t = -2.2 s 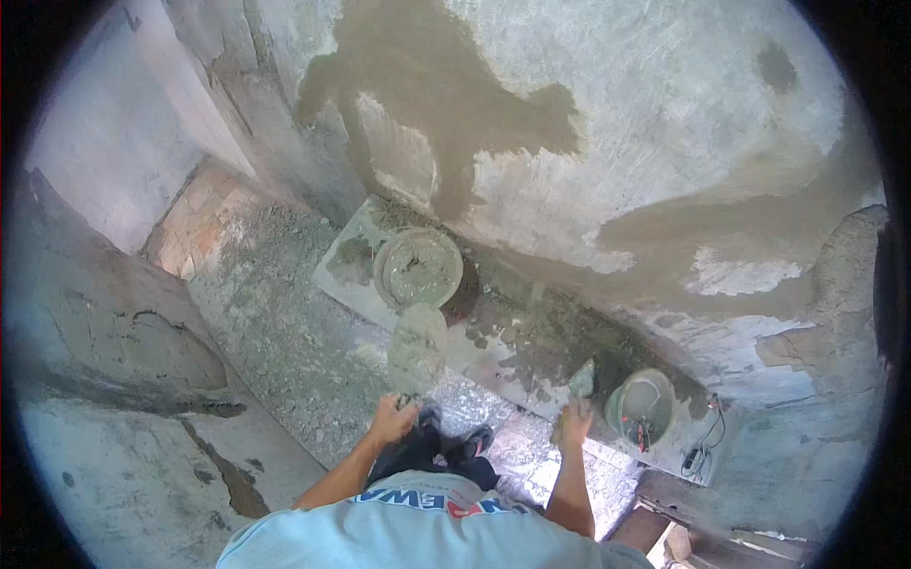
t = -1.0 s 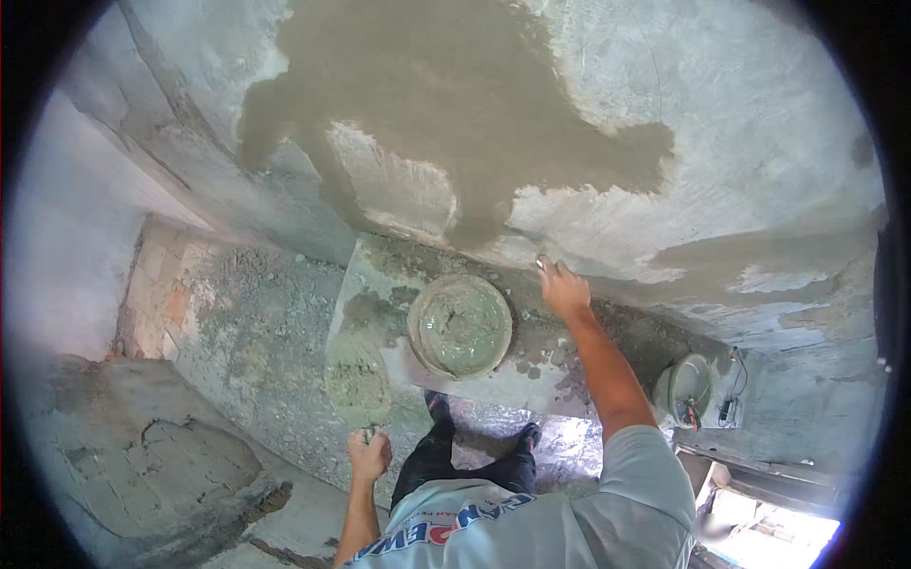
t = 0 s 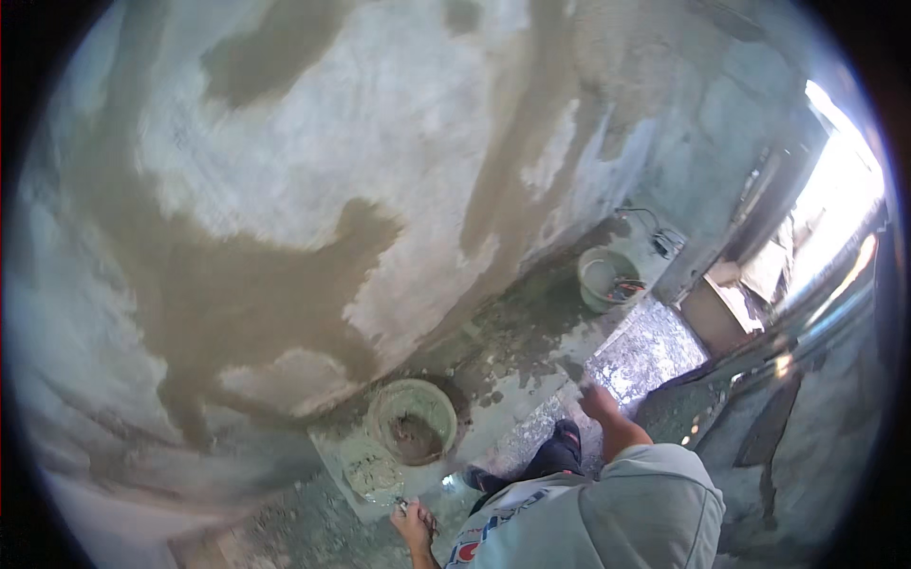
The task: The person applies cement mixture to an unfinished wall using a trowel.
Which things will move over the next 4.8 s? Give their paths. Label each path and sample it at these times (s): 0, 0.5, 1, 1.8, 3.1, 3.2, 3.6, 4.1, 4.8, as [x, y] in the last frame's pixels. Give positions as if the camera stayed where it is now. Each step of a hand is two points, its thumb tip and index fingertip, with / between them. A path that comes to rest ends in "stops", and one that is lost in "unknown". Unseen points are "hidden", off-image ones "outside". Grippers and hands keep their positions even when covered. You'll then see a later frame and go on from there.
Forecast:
oval steel finishing trowel: [374, 479] [432, 436] [502, 461] [377, 541] outside outside outside outside outside
pointed trowel with wooden handle: [575, 373] hidden hidden hidden [436, 436] [415, 452] [427, 483] [339, 457] [311, 428]
bucket of cement mix: [413, 422] [413, 422] [413, 422] [413, 422] [413, 422] [413, 422] [413, 422] [413, 422] [378, 448]
left hand: [410, 506]/[410, 515] [454, 460]/[456, 471] [506, 472]/[507, 486] [427, 535]/[427, 538] outside outside [368, 565]/outside outside outside
right hand: [572, 404]/[578, 398] [624, 453]/[635, 442] [613, 426]/[624, 409] [526, 417]/[543, 407] [462, 442]/[462, 428] [440, 453]/[442, 443] [434, 474]/[441, 465] [374, 469]/[384, 460] [350, 434]/[358, 432]

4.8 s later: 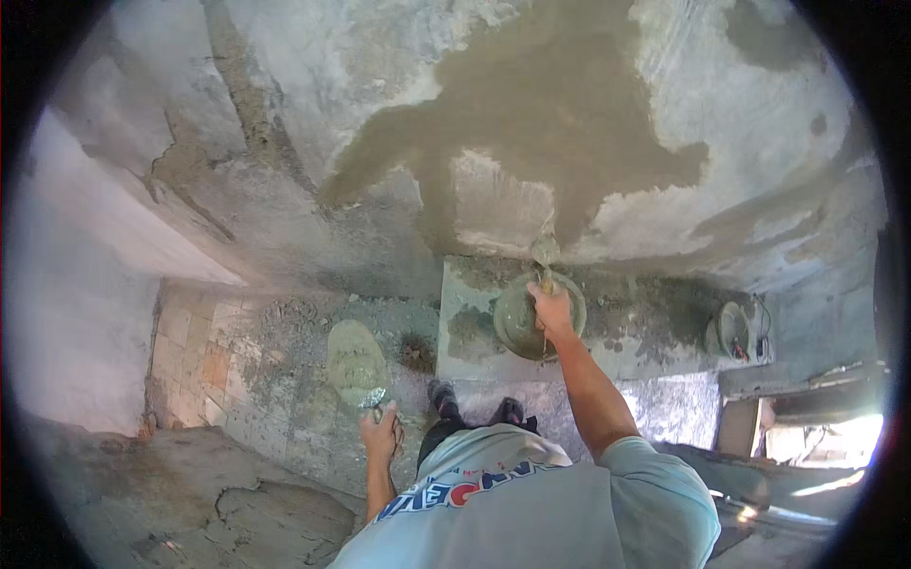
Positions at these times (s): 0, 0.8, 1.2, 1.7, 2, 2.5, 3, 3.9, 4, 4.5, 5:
oval steel finishing trowel: [357, 366] [469, 336] [469, 347] [484, 345] stops
pointed trowel with wooden handle: [545, 257] [548, 315] [518, 347] [526, 369] stops
bucket of cement mix: [538, 316] [497, 325] stops
water bucket with tools: [730, 331] [730, 331] [730, 331] [730, 331] [730, 331] [730, 331] [730, 331] [717, 329] [728, 335] [710, 327] [667, 343]
left hand: [393, 405]/[388, 420] [447, 377]/[435, 384] [443, 379]/[430, 383] [415, 381]/[399, 360] [430, 368]/[409, 356] [390, 373]/[387, 368] [403, 431]/[415, 418] [561, 493]/[551, 494] [559, 501]/[553, 501] [438, 408]/[448, 396] [430, 366]/[445, 364]
right hand: [535, 286]/[538, 290] [538, 347]/[548, 346] [502, 375]/[516, 367] [529, 391]/[542, 370] [632, 420]/[632, 414] [650, 473]/[648, 473] [680, 439]/[681, 440] [730, 314]/[726, 319] [740, 318]/[735, 324] [744, 303]/[738, 312] [711, 315]/[707, 326]

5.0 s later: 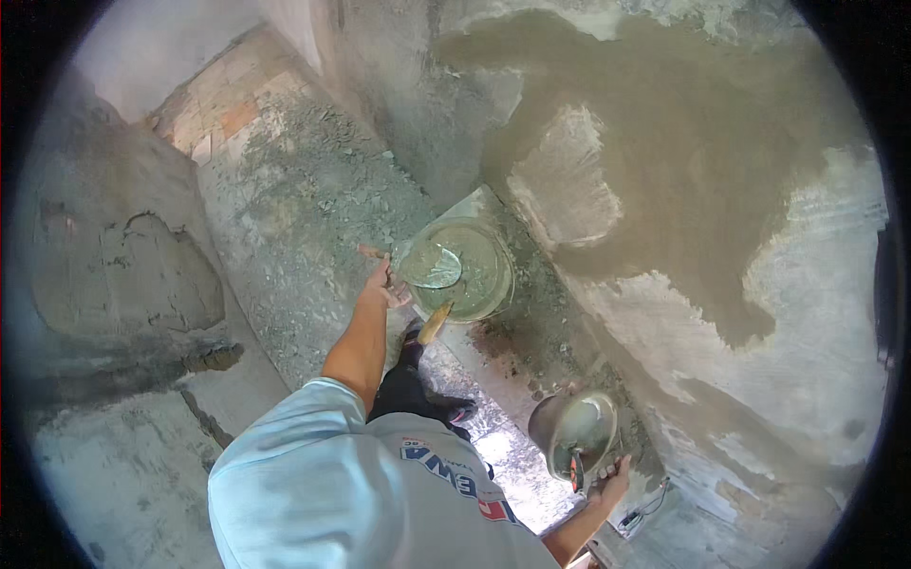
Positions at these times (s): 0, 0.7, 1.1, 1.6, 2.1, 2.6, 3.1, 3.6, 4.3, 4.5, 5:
bucket of cement mix: [461, 270] [468, 279] [469, 303] stops
water bucket with tools: [576, 437] [560, 458] [565, 463] [579, 414] [489, 210] [474, 197] [482, 198] stops
left hand: [384, 254]/[397, 264] [416, 285]/[423, 292] [459, 341]/[460, 346] [401, 345]/[409, 346] [216, 266]/[223, 269] [205, 286]/[207, 294] [215, 253]/[217, 260] [260, 180]/[264, 181] [397, 152]/[386, 152] [456, 209]/[454, 208] [457, 240]/[457, 240]
right hand: [630, 456]/[617, 461] [609, 473]/[594, 477] [613, 469]/[600, 475] [652, 434]/[638, 423] [573, 194]/[563, 214] [488, 175]/[493, 198] [457, 194]/[468, 210] [447, 201]/[458, 208] [455, 242]/[457, 248] [454, 227]/[461, 235] [452, 236]/[462, 242]

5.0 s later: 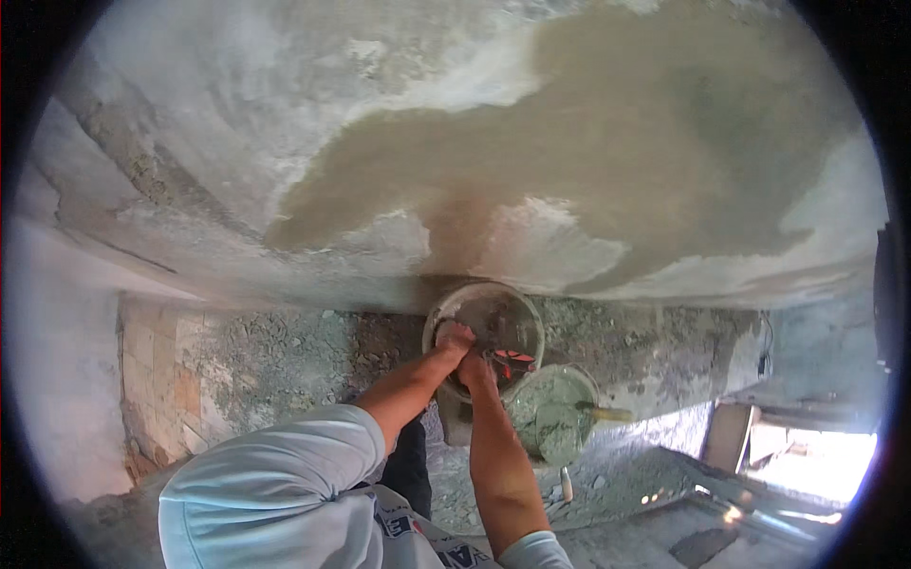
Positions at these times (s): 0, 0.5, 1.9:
small wet brush: hidden [496, 313] [511, 324]
left hand: [460, 340]/[459, 336] [437, 305]/[436, 305] [198, 395]/[206, 401]
right hand: [458, 348]/[467, 339] [494, 306]/[505, 312] [549, 295]/[545, 298]

